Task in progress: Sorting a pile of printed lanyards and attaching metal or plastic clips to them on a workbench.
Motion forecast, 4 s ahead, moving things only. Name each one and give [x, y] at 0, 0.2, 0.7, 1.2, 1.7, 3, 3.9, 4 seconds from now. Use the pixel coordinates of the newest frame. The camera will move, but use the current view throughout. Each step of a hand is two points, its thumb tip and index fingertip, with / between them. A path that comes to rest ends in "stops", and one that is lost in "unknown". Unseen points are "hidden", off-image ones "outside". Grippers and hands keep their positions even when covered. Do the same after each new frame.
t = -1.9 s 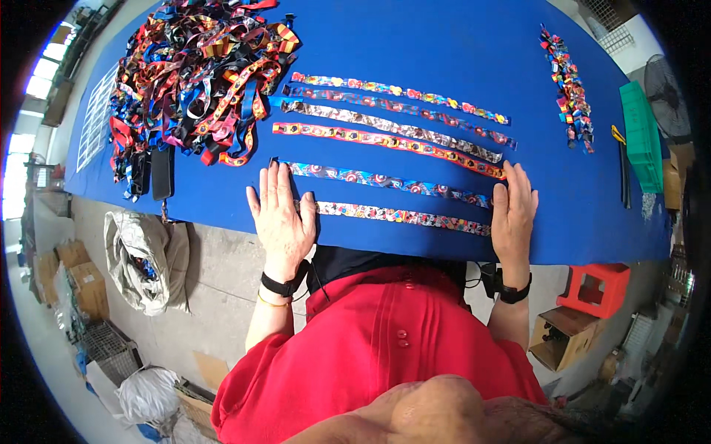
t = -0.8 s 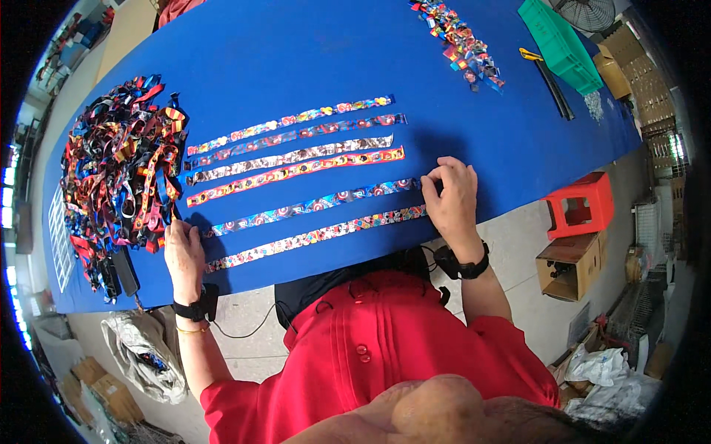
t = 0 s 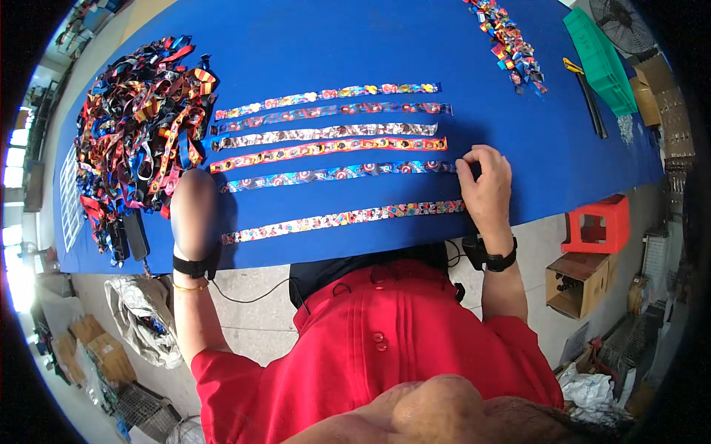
white cartoon-print lanyard with red backing: [342, 219] [342, 219] [342, 219] [342, 219] [342, 219] [342, 212] [334, 207] [334, 207]
left hand: [206, 181]/[200, 182] [199, 168]/[197, 166] [210, 153]/[224, 139] [213, 156]/[222, 144] [216, 221]/[207, 211] [225, 222]/[218, 226] [289, 217]/[265, 183] [288, 217]/[265, 182]
right hand: [463, 162]/[472, 158] [471, 156]/[476, 138] [434, 150]/[440, 132] [444, 146]/[451, 130] [480, 193]/[487, 181] [460, 196]/[473, 194] [462, 162]/[471, 166] [461, 162]/[470, 162]

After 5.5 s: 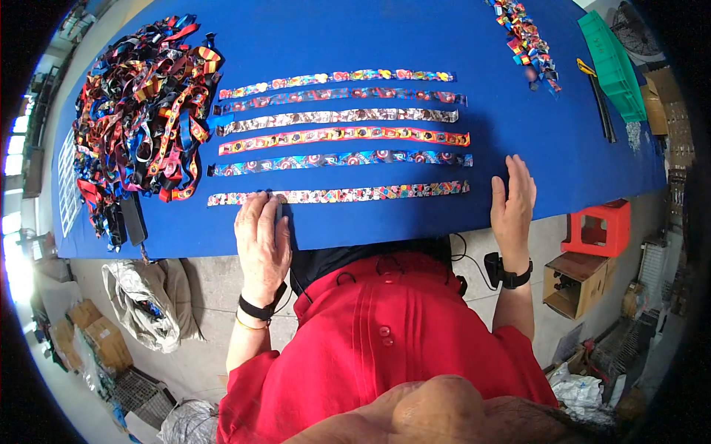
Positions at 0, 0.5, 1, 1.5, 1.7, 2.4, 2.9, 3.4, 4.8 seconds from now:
left hand: [280, 221]/[274, 197] [281, 222]/[279, 199] [294, 225]/[287, 198] [294, 225]/[286, 199] [290, 222]/[282, 199] [277, 218]/[275, 197] [275, 216]/[274, 195] [271, 217]/[270, 199] [268, 229]/[270, 205]
right hand: [497, 178]/[509, 158] [504, 175]/[510, 158] [513, 176]/[516, 159] [509, 174]/[516, 159] [506, 172]/[513, 158] [495, 172]/[505, 158] [492, 170]/[504, 158] [489, 172]/[499, 158] [494, 183]/[494, 167]

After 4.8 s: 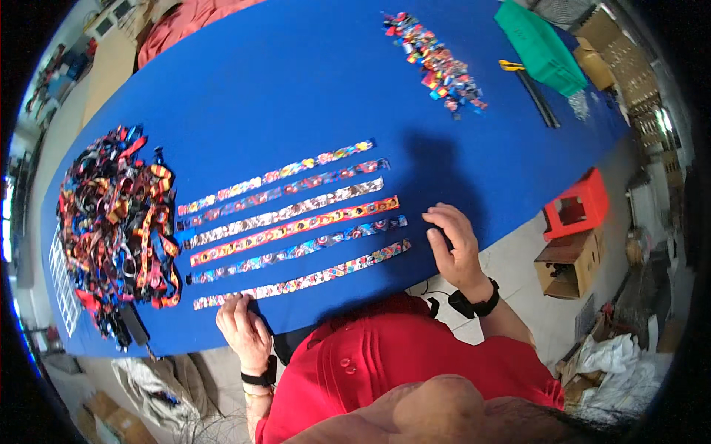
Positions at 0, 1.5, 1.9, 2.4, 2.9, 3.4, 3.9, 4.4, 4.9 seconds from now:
white cartoon-print lanyard with red backing: [306, 281] [306, 281] [306, 281] [306, 281] [271, 282] [259, 270] [285, 217] [293, 210] [289, 216]
left hand: [249, 317]/[245, 297] [256, 311]/[250, 293] [259, 309]/[253, 292] [261, 308]/[253, 294] [257, 304]/[244, 291] [246, 289]/[242, 282] [244, 210]/[244, 205] [256, 188]/[259, 186] [257, 201]/[254, 192]
right hand: [434, 231]/[429, 217] [443, 398]/[431, 398] [299, 284]/[295, 281] [262, 286]/[261, 281] [264, 286]/[263, 285] [254, 279]/[248, 269] [256, 204]/[249, 192] [265, 184]/[259, 174] [257, 189]/[256, 182]

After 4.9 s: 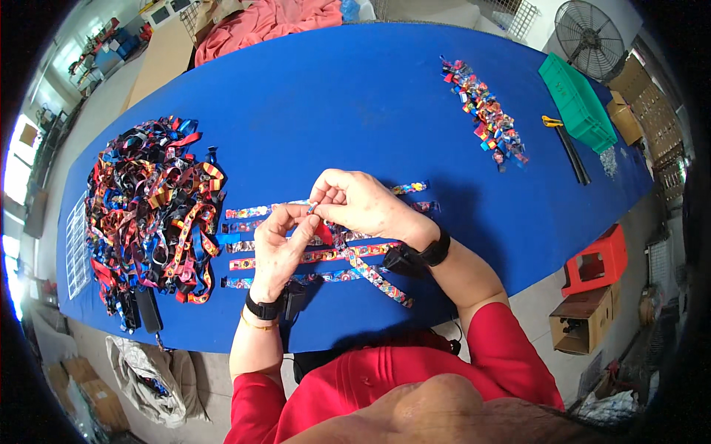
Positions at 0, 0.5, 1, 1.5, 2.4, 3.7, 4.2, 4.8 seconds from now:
white cartoon-print lanyard with red backing: [339, 241] [339, 244] [342, 247] [330, 242] [317, 217] [300, 210] [322, 242] [316, 238]
left hand: [315, 221]/[313, 212] [304, 222]/[305, 216] [307, 222]/[309, 215] [290, 209]/[293, 207] [263, 197]/[268, 194] [250, 199]/[258, 201] [304, 226]/[309, 229] [301, 224]/[304, 227]
right hand: [317, 209]/[316, 202] [315, 210]/[317, 206] [313, 210]/[317, 207] [321, 193]/[321, 193] [322, 233]/[326, 220] [335, 193]/[330, 186] [324, 214]/[316, 209] [322, 214]/[315, 207]

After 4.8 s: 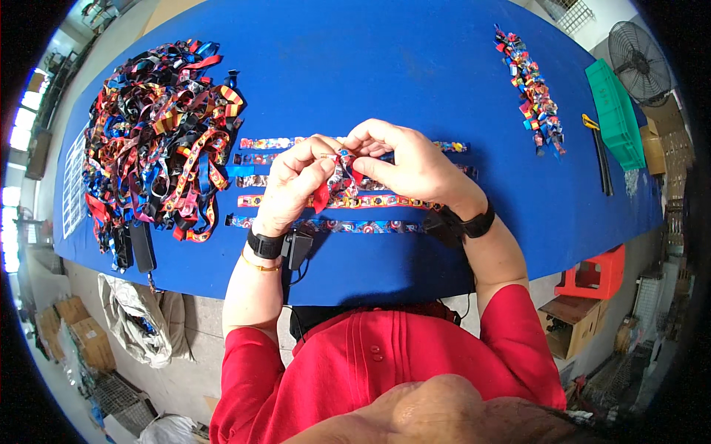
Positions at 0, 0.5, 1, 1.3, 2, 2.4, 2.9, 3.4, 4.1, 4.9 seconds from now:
white cartoon-print lanyard with red backing: [341, 181] [350, 180] [347, 168] [342, 146] [339, 155] [341, 145] [346, 174] [347, 177] stops
left hand: [330, 163]/[334, 167] [339, 163]/[341, 166] [329, 149]/[336, 152] [298, 129]/[312, 129] [298, 127]/[308, 123] [288, 123]/[298, 120] [327, 145]/[336, 145] [336, 148]/[339, 152] [338, 154]/[340, 148] [343, 159]/[343, 156]
right hand: [357, 156]/[349, 147] [354, 151]/[350, 153] [367, 129]/[365, 132] [389, 104]/[383, 106] [370, 127]/[365, 121] [374, 120]/[369, 116] [356, 142]/[352, 140] [351, 151]/[348, 149] [352, 150]/[350, 145] [352, 152]/[351, 152]

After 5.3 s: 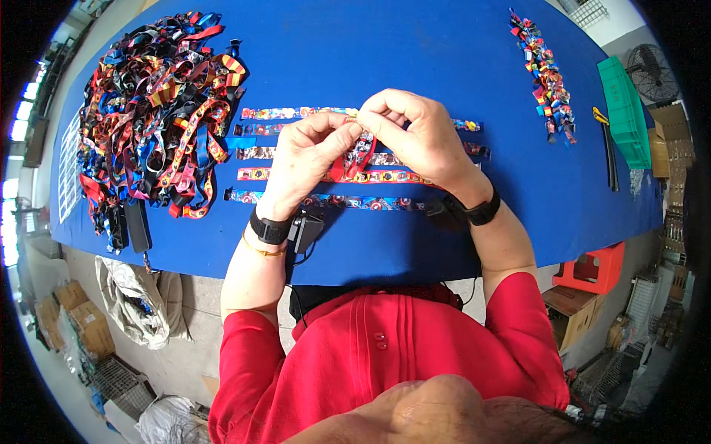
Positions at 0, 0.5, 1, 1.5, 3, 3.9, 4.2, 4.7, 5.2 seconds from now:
white cartoon-print lanyard with red backing: [355, 155] [374, 122] [380, 121] [375, 127] [360, 150] [356, 156] [357, 155] [362, 152] [372, 146]
left hand: [354, 129]/[357, 125] [374, 151]/[387, 141] [381, 173]/[397, 151] [364, 145]/[375, 118] [347, 122]/[346, 128] [343, 117]/[351, 125] [344, 120]/[353, 123] [354, 129]/[352, 118] [358, 140]/[359, 132]
right hand: [366, 115]/[368, 119] [398, 82]/[394, 86] [403, 78]/[399, 83] [391, 93]/[388, 99] [368, 124]/[362, 116] [364, 136]/[359, 126] [366, 129]/[361, 124] [370, 124]/[367, 115] [374, 115]/[373, 109]

